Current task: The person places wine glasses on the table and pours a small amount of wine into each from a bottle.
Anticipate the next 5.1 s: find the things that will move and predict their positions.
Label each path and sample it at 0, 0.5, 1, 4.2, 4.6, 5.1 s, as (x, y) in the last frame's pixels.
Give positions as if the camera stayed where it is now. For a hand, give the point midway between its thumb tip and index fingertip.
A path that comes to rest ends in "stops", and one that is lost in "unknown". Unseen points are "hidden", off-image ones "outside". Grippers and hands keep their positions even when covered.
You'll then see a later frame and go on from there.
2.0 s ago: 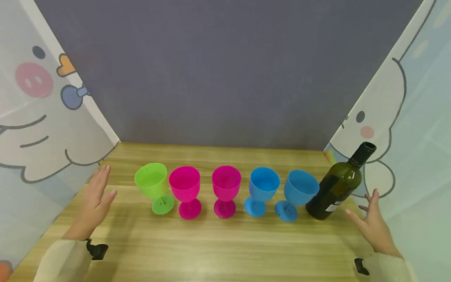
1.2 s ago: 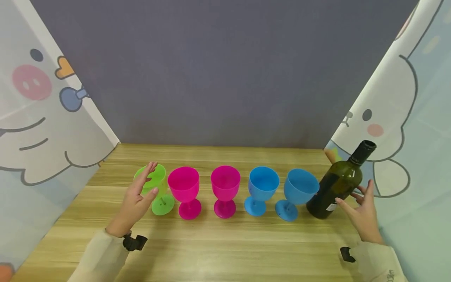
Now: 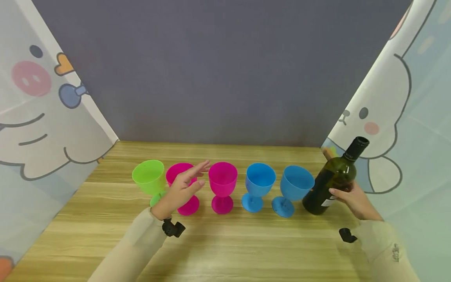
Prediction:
dark green wine bottle: (334, 177) (334, 177) (333, 177) hidden (330, 178) (352, 179)
left hand: (206, 172) (250, 173) (290, 167) (298, 178) stops

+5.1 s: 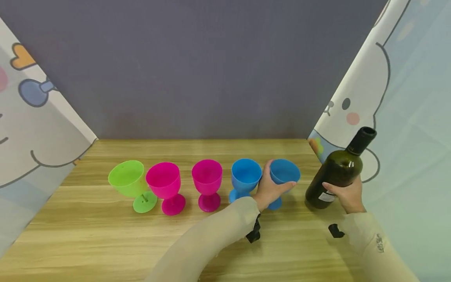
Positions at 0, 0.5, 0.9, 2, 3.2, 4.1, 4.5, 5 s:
dark green wine bottle: (339, 170) (355, 169) (351, 175) (361, 186) (361, 188) (363, 187) stops
right hand: (339, 174) (359, 171) (359, 177) (358, 184) (355, 184) stops

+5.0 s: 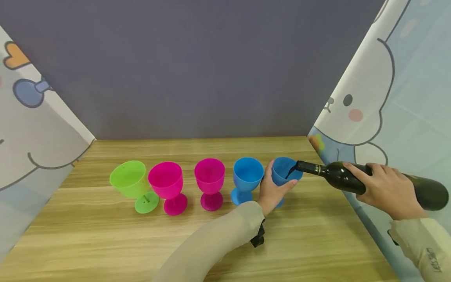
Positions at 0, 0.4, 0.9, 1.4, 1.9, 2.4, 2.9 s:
dark green wine bottle: (371, 181) (371, 180) (369, 179) (368, 177) (366, 175) stops
right hand: (360, 177) (360, 176) (358, 174) (357, 173) (355, 170) stops

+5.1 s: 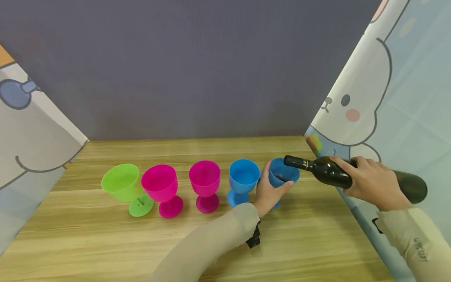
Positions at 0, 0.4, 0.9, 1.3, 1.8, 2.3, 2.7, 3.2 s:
dark green wine bottle: (355, 175) (350, 174) (343, 174) (338, 172) (331, 168) (321, 164) (309, 158) (310, 157)
left hand: (283, 172) (281, 174) (276, 186) (273, 197) (264, 212) (246, 213) (241, 203) (244, 187)
right hand: (344, 174) (341, 173) (337, 172) (335, 171) (329, 167) (316, 162) (307, 158) (307, 156)

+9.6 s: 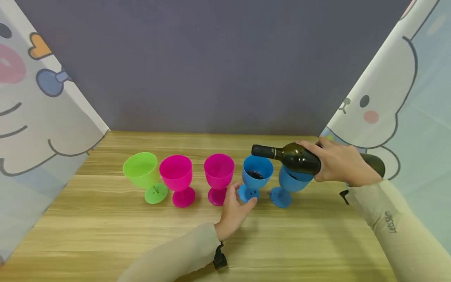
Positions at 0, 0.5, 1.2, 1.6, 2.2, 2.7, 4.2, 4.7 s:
dark green wine bottle: (318, 161) (308, 153) (295, 151) (292, 148) (293, 146) (289, 148) stops
left hand: (248, 192) (224, 196) (211, 184) (212, 178) (213, 171) (215, 168) stops
right hand: (311, 160) (301, 153) (288, 150) (285, 147) (284, 145) (280, 148) (277, 151) (277, 151)

